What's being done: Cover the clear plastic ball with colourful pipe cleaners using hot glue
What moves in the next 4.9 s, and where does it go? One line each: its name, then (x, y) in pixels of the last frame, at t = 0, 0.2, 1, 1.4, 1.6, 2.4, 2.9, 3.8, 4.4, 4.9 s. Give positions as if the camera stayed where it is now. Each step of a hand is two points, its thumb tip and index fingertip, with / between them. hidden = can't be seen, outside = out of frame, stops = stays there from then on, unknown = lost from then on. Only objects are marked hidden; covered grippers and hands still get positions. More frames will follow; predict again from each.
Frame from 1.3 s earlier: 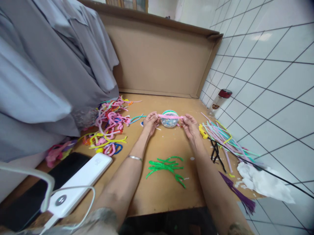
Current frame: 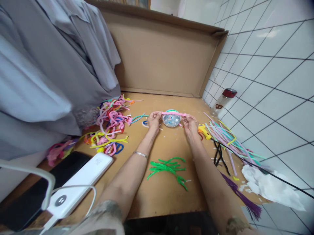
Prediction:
left hand: (162, 110)/(159, 113) (162, 113)/(159, 115) (161, 116)/(159, 118) (163, 117)/(160, 119) (163, 117)/(161, 120) (164, 122)/(162, 122) (165, 121)/(162, 122) (162, 121)/(158, 120) (161, 121)/(160, 121) (164, 116)/(158, 123)
right hand: (185, 115)/(187, 116) (183, 116)/(185, 118) (182, 119)/(184, 119) (180, 120)/(181, 120) (180, 121)/(180, 120) (181, 121)/(182, 121) (180, 121)/(181, 121) (177, 122)/(180, 121) (178, 122)/(179, 122) (179, 122)/(178, 122)

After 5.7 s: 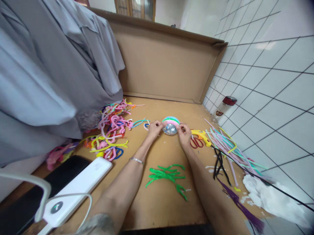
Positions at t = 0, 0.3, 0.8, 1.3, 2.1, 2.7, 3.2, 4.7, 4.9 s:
left hand: (166, 122)/(159, 128) (165, 122)/(159, 122) (165, 122)/(162, 123) (165, 122)/(162, 123) (165, 125)/(161, 125) (161, 125)/(161, 124) (172, 124)/(166, 117) stops

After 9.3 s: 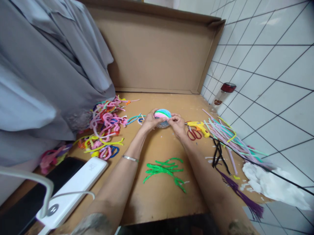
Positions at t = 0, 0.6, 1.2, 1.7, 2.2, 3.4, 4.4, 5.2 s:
pink pipe cleaner strip: (161, 116) (160, 115) (161, 115) (160, 115) (166, 114) (166, 113) (167, 114) (173, 118)
left hand: (166, 119)/(159, 109) (165, 118)/(158, 109) (166, 119)/(158, 109) (166, 118)/(158, 109) (168, 122)/(162, 108) (155, 115)/(160, 111) (154, 114)/(158, 112) (160, 119)/(161, 113)
right hand: (168, 120)/(168, 121) (169, 119)/(170, 118) (169, 119)/(170, 116) (167, 119)/(168, 120) (174, 118)/(175, 119) (178, 116)/(179, 117) (182, 116)/(181, 114) (173, 117)/(172, 121)

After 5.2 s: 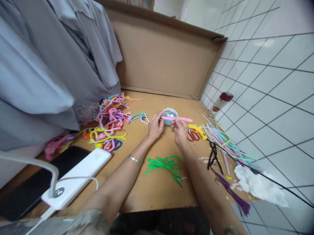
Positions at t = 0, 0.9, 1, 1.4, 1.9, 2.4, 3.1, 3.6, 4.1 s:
pink pipe cleaner strip: (176, 119) (178, 124) (179, 124) (183, 123) (183, 119) (182, 123) (184, 119) (183, 122) (179, 125)
left hand: (164, 119)/(165, 113) (167, 122)/(166, 125) (166, 122)/(167, 126) (169, 124)/(167, 129) (169, 127)/(168, 130) (169, 128)/(168, 131) (171, 127)/(169, 131) (170, 127)/(168, 131) (166, 121)/(169, 129)
right hand: (176, 117)/(175, 121) (168, 123)/(168, 125) (168, 122)/(168, 126) (168, 123)/(169, 129) (176, 119)/(174, 123) (192, 114)/(188, 122) (175, 121)/(176, 126) (186, 118)/(187, 124) (180, 120)/(180, 124)

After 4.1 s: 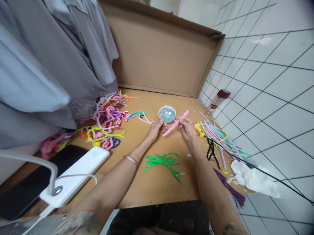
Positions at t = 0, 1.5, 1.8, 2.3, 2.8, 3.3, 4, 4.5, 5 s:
pink pipe cleaner strip: (177, 123) (179, 123) (179, 124) (179, 125) (179, 124) (179, 125) (178, 128) (184, 127) (184, 126)
left hand: (164, 119)/(167, 127) (175, 130)/(174, 137) (174, 131)/(174, 138) (176, 129)/(175, 137) (176, 128)/(175, 135) (176, 129)/(175, 135) (174, 124)/(179, 135) (178, 131)/(177, 140) (181, 132)/(177, 143)
right hand: (178, 118)/(178, 121) (182, 121)/(182, 122) (182, 121)/(182, 123) (183, 121)/(184, 122) (182, 118)/(181, 120) (183, 117)/(185, 122) (186, 116)/(186, 120) (196, 115)/(193, 121) (185, 113)/(189, 115)

